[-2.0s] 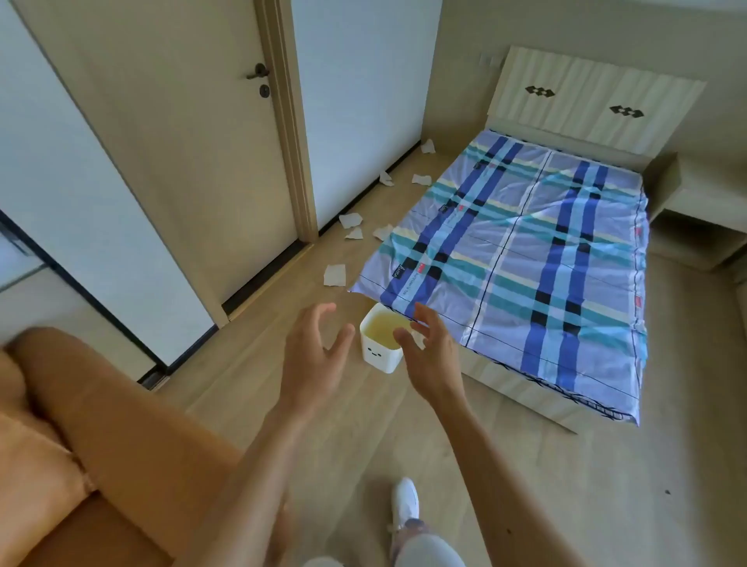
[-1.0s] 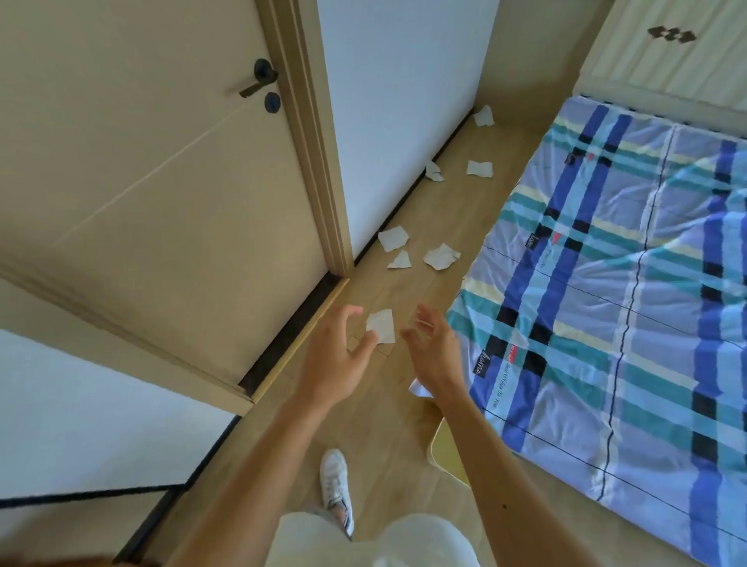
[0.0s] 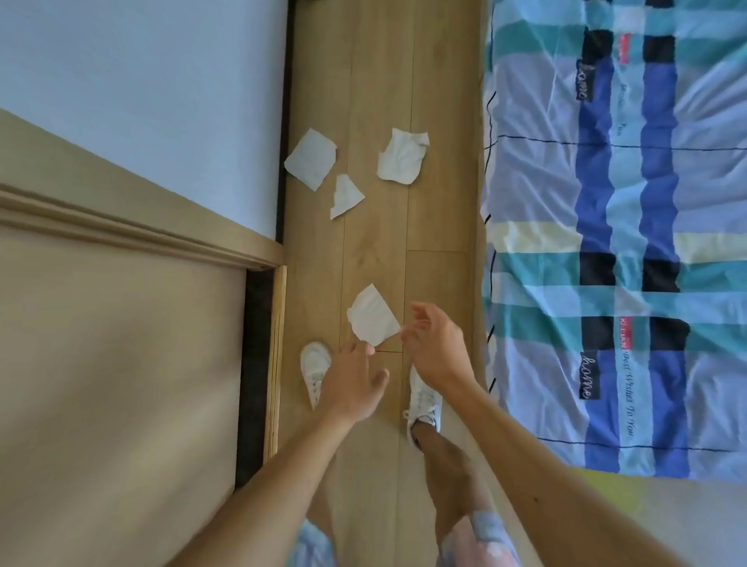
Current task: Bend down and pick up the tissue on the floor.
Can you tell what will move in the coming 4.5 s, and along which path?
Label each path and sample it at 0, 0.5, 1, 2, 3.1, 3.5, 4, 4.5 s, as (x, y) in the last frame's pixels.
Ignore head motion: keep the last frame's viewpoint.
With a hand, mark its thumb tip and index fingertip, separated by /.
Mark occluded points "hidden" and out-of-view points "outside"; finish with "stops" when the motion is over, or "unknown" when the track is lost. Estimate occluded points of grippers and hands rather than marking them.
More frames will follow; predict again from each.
white rectangular tissue: (372, 314) (372, 314) (372, 326) (360, 188) (358, 202) (329, 150) (329, 150) (351, 75)
white square tissue: (310, 159) (310, 159) (310, 159) (310, 159) (310, 159) (310, 159) (322, 176) hidden
crumpled white tissue: (403, 157) (403, 157) (403, 157) (403, 157) (403, 157) (403, 157) (396, 168) (360, 102)
left hand: (388, 363)/(373, 345) (375, 325)/(362, 311) (364, 324)/(356, 313) (341, 180)/(345, 179) (349, 208)/(344, 199) (317, 150)/(314, 149) (319, 152)/(316, 150) (357, 89)/(353, 87)
right hand: (404, 325)/(413, 301) (387, 313)/(390, 300) (384, 309)/(388, 295) (384, 180)/(389, 167) (388, 137)/(391, 127) (393, 165)/(397, 151) (396, 158)/(395, 157) (362, 92)/(360, 85)

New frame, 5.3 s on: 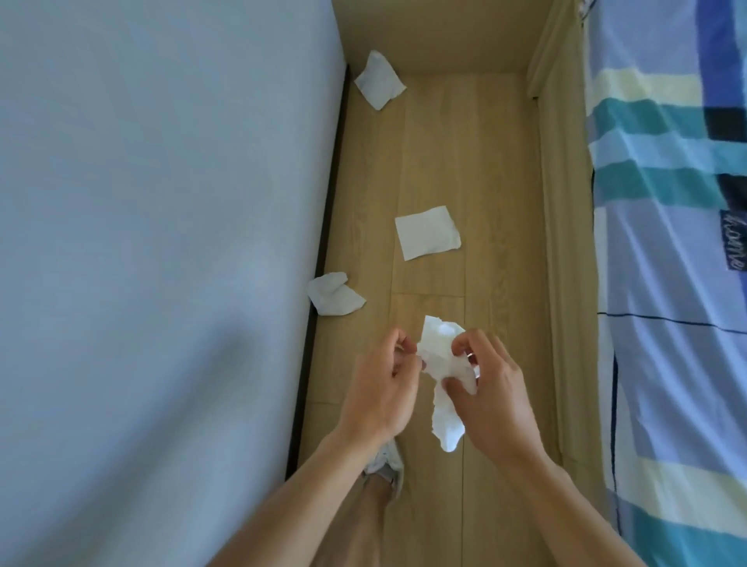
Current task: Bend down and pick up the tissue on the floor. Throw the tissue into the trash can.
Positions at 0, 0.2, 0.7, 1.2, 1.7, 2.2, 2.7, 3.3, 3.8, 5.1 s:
crumpled white tissue: (446, 372) (436, 290) (426, 223) (416, 227) (422, 236) (438, 137) (438, 112) (439, 102) outside hidden
folded white tissue: (334, 295) (334, 295) (334, 295) (363, 274) (376, 234) (389, 118) (393, 83) (395, 99) hidden hidden
creased white tissue: (379, 81) (379, 81) (379, 81) (379, 81) (379, 81) (379, 81) (379, 81) (405, 29) hidden hidden
left hand: (411, 353)/(418, 362) (365, 303)/(368, 315) (339, 305)/(329, 294) (355, 284)/(348, 285) (376, 233)/(364, 236) (387, 113)/(376, 114) (387, 85)/(382, 78) (387, 89)/(384, 85) outside unknown
right hand: (448, 379)/(449, 356) (441, 292)/(441, 269) (431, 229)/(426, 211) (422, 232)/(416, 209) (427, 234)/(424, 227) (440, 126)/(442, 118) (439, 102)/(446, 95) (439, 95)/(446, 89) outside unknown

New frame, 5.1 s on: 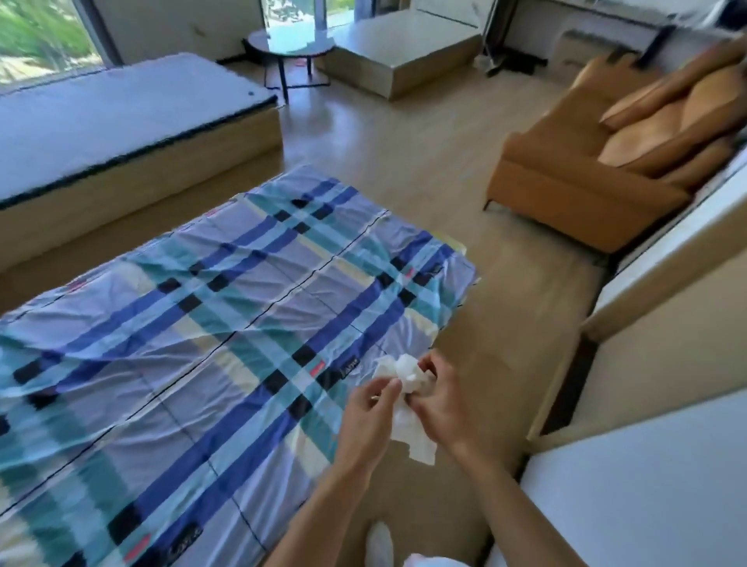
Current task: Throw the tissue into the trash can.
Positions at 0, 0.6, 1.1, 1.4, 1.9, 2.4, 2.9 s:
crumpled white tissue: (407, 392) (554, 256) (615, 192) (602, 144) (528, 115) (480, 149) (460, 234)
left hand: (400, 381)/(412, 385) (557, 256)/(557, 257) (613, 202)/(620, 197) (602, 161)/(606, 146) (543, 122)/(532, 114) (491, 148)/(479, 150) (482, 216)/(477, 218)
right hand: (404, 396)/(417, 381) (547, 254)/(562, 256) (614, 196)/(626, 189) (600, 146)/(611, 142) (530, 117)/(533, 113) (487, 150)/(482, 147) (457, 230)/(454, 227)

